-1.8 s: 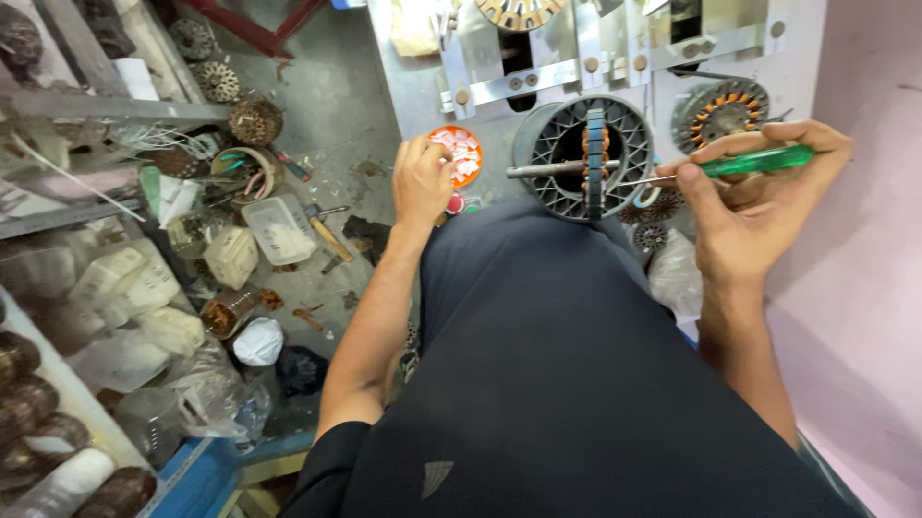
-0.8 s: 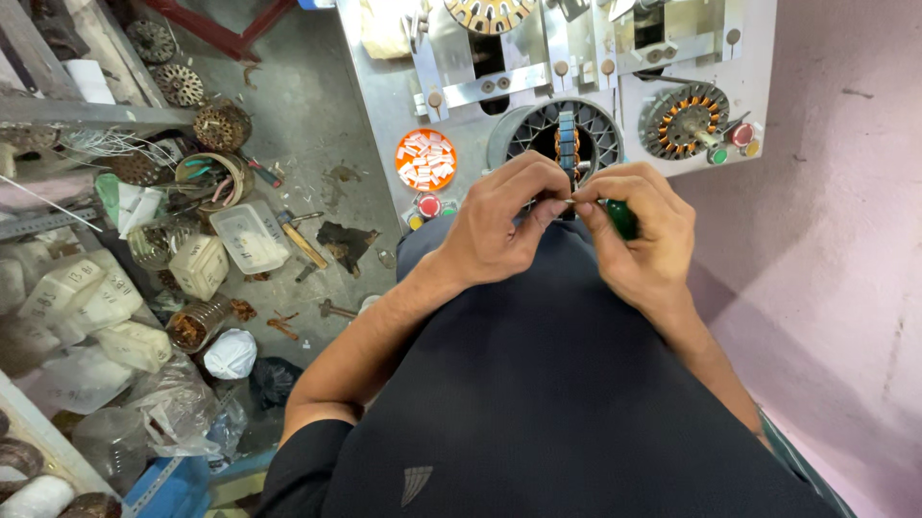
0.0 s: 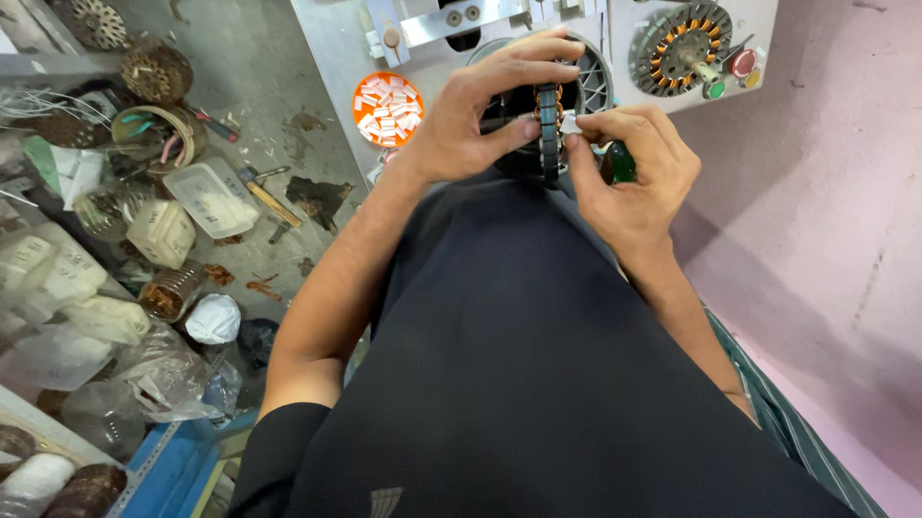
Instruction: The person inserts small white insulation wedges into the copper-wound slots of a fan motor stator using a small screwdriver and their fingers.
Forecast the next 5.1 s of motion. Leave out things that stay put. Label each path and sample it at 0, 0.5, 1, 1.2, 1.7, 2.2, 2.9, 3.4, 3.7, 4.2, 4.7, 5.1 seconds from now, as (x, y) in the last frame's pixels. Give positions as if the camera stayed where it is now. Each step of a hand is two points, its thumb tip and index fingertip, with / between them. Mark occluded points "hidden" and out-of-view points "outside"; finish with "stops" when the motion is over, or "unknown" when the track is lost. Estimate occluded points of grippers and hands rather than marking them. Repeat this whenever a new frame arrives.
green-handled screwdriver: (618, 161) (595, 162) (614, 134) (630, 123) (625, 111) (610, 112) (674, 126) (634, 180) (640, 153) (677, 128) (636, 139) (630, 102)
copper-wound stator with shaft: (549, 132) (544, 132) (545, 135) (543, 136) (543, 143) (535, 147) (558, 127) (565, 127) (566, 131) (562, 136) stops
left hand: (545, 129)/(565, 79) (542, 133)/(557, 90) (536, 134)/(557, 96) (539, 141)/(561, 89) (536, 155)/(560, 94) (529, 154)/(551, 102) (573, 184)/(588, 61) (559, 131)/(585, 77) (559, 136)/(582, 90) (552, 131)/(584, 87) (537, 123)/(577, 81) (542, 124)/(575, 82)
right hand: (575, 130)/(588, 118) (566, 132)/(572, 124) (572, 129)/(570, 116) (581, 142)/(580, 123) (570, 135)/(578, 123) (572, 143)/(580, 118) (689, 114)/(738, 91) (608, 165)/(687, 191) (615, 148)/(678, 154) (636, 115)/(729, 111) (602, 123)/(658, 130) (587, 126)/(588, 109)

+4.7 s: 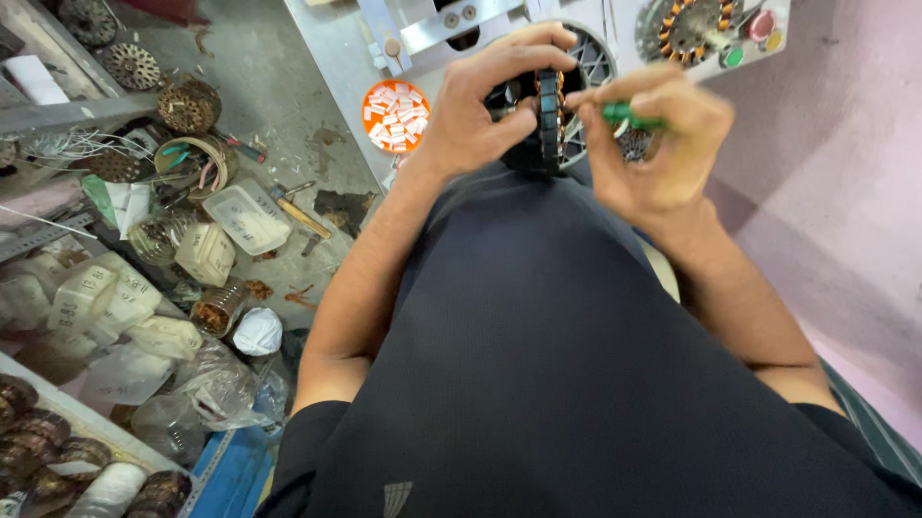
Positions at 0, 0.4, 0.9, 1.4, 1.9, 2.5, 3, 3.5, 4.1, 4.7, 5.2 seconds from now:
green-handled screwdriver: (619, 112) (618, 75) (601, 68) (642, 96) (649, 94) (586, 156) (595, 153) (625, 147) (617, 153) (609, 155) (596, 148)
copper-wound stator with shaft: (549, 115) (547, 116) (552, 112) (555, 94) (555, 94) (555, 94) (555, 94) (556, 114) (557, 123) stops
small white insulation wedge: hidden hidden hidden hidden hidden (523, 148) (546, 157) (578, 122) (573, 116) (573, 118) (567, 113)
left hand: (524, 107)/(559, 59) (529, 108)/(557, 61) (529, 107)/(539, 55) (387, 127)/(380, 117) (390, 123)/(386, 120) (505, 149)/(495, 131) (536, 154)/(532, 137) (533, 126)/(554, 52) (549, 129)/(564, 79) (548, 130)/(563, 79) (546, 120)/(566, 78)
right hand: (587, 100)/(636, 100) (576, 105)/(574, 87) (571, 96)/(575, 86) (603, 88)/(608, 35) (620, 77)/(626, 22) (534, 150)/(538, 134) (555, 144)/(562, 135) (586, 133)/(598, 117) (576, 126)/(590, 113) (573, 126)/(586, 122) (572, 123)/(575, 111)

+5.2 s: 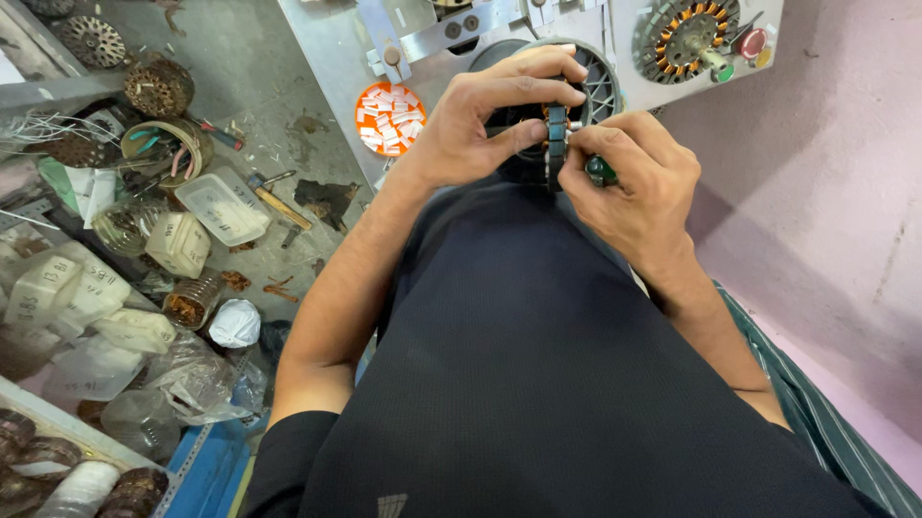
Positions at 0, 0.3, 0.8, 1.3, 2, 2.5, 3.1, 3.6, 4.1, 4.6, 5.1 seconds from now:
green-handled screwdriver: (598, 170) (612, 144) (625, 116) (616, 129) (670, 136) (615, 194) (670, 127) (654, 80) (742, 112) (692, 111) (613, 182)
left hand: (550, 138)/(572, 98) (547, 137)/(567, 101) (541, 158)/(568, 102) (551, 147)/(566, 102) (558, 186)/(576, 57) (546, 144)/(571, 89) (544, 128)/(573, 86) (548, 134)/(567, 93) (477, 118)/(467, 81) (375, 123)/(367, 119) (431, 158)/(421, 143)
right hand: (574, 142)/(579, 131) (575, 140)/(579, 123) (572, 145)/(580, 127) (570, 144)/(582, 128) (642, 130)/(750, 103) (586, 175)/(645, 222) (622, 121)/(741, 98) (621, 88)/(697, 19) (693, 103)/(833, 83) (661, 110)/(750, 81) (576, 171)/(559, 161)

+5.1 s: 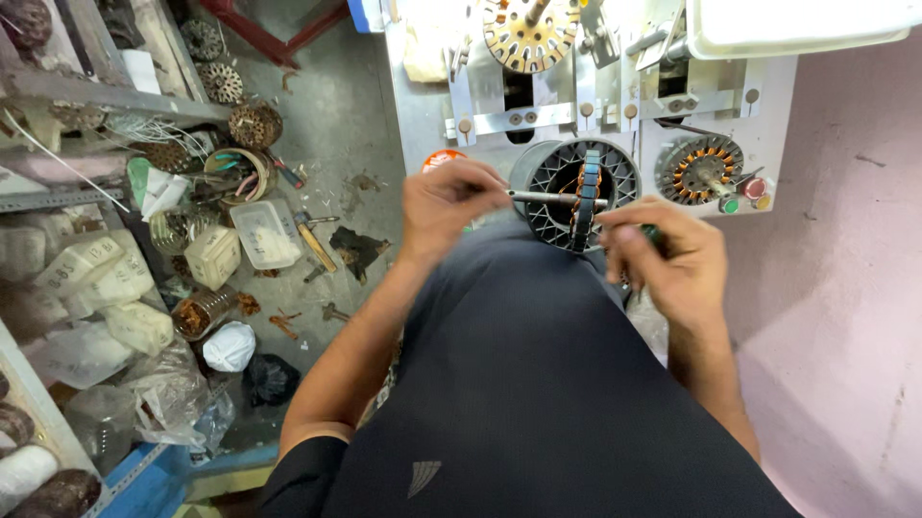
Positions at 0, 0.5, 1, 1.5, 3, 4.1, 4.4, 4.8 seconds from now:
green-handled screwdriver: (647, 239) (646, 247) (631, 247) (650, 239) (647, 222) (667, 202) (688, 212) (654, 248)
small white insulation wedge: (509, 194) (596, 224) (600, 234) (616, 207) (606, 210) hidden hidden hidden
left hand: (502, 197)/(498, 184) (588, 224)/(588, 206) (590, 230)/(594, 222) (588, 204)/(614, 155) (588, 215)/(606, 186) (574, 208)/(607, 172) (599, 250)/(615, 153) (592, 219)/(621, 154)
right hand: (618, 226)/(605, 215) (602, 229)/(616, 221) (605, 233)/(612, 225) (622, 217)/(633, 214) (610, 224)/(615, 207) (652, 206)/(681, 159) (682, 204)/(745, 188) (628, 238)/(708, 254)

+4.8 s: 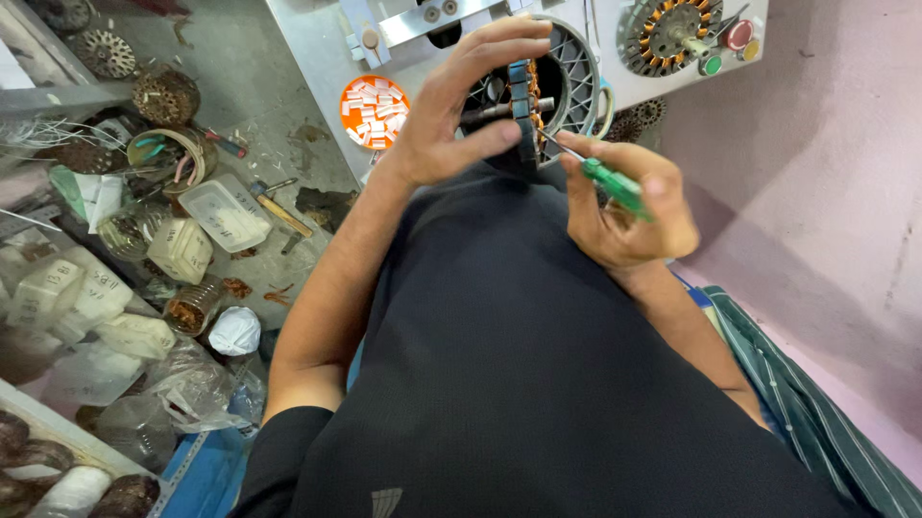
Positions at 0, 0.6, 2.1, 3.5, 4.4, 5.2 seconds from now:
green-handled screwdriver: (594, 170) (593, 164) (610, 116) (638, 100) (598, 193) (597, 167)
copper-wound stator with shaft: (524, 109) (526, 123) (533, 132) (515, 122) stops
small white insulation wedge: hidden hidden hidden (355, 112) (521, 160) (547, 126)
left hand: (523, 141)/(539, 47) (525, 132)/(534, 81) (531, 133)/(553, 89) (356, 107)/(357, 105) (505, 162)/(502, 151) (503, 139)/(512, 59)
right hand: (567, 158)/(655, 172) (573, 149)/(633, 185) (571, 112)/(630, 86) (621, 58)/(615, 50) (535, 155)/(543, 140) (557, 131)/(565, 117)

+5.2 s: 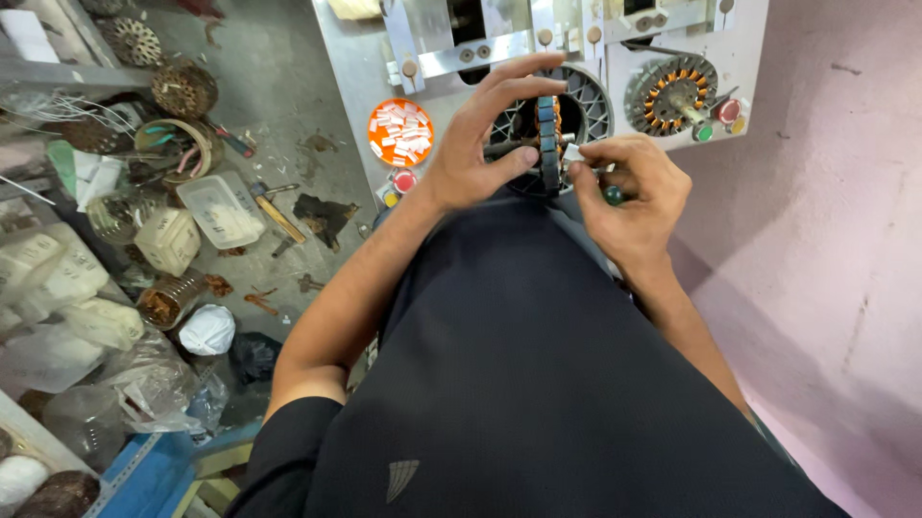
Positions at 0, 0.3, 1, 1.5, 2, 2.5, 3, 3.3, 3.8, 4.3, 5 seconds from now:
green-handled screwdriver: (612, 193) (608, 187) (585, 192) (596, 158) (607, 136) (588, 130) (655, 151) (640, 175) (605, 167) (635, 134) (657, 135)
copper-wound stator with shaft: (549, 142) (547, 152) (543, 159) (539, 159) (533, 168) (530, 158) (540, 153) (552, 137) (549, 150) stops
left hand: (537, 156)/(554, 89) (539, 162)/(554, 124) (537, 150)/(552, 124) (535, 154)/(550, 123) (526, 177)/(546, 127) (528, 164)/(541, 125) (559, 201)/(570, 92) (558, 183)/(573, 87) (544, 157)/(562, 117) (540, 146)/(564, 110) (540, 151)/(568, 101)
right hand: (580, 159)/(590, 146) (570, 158)/(579, 147) (560, 161)/(564, 153) (561, 161)/(562, 145) (554, 163)/(559, 148) (548, 155)/(567, 133) (663, 137)/(718, 119) (611, 170)/(705, 170) (578, 160)/(625, 177) (607, 126)/(678, 121) (601, 143)/(602, 137)

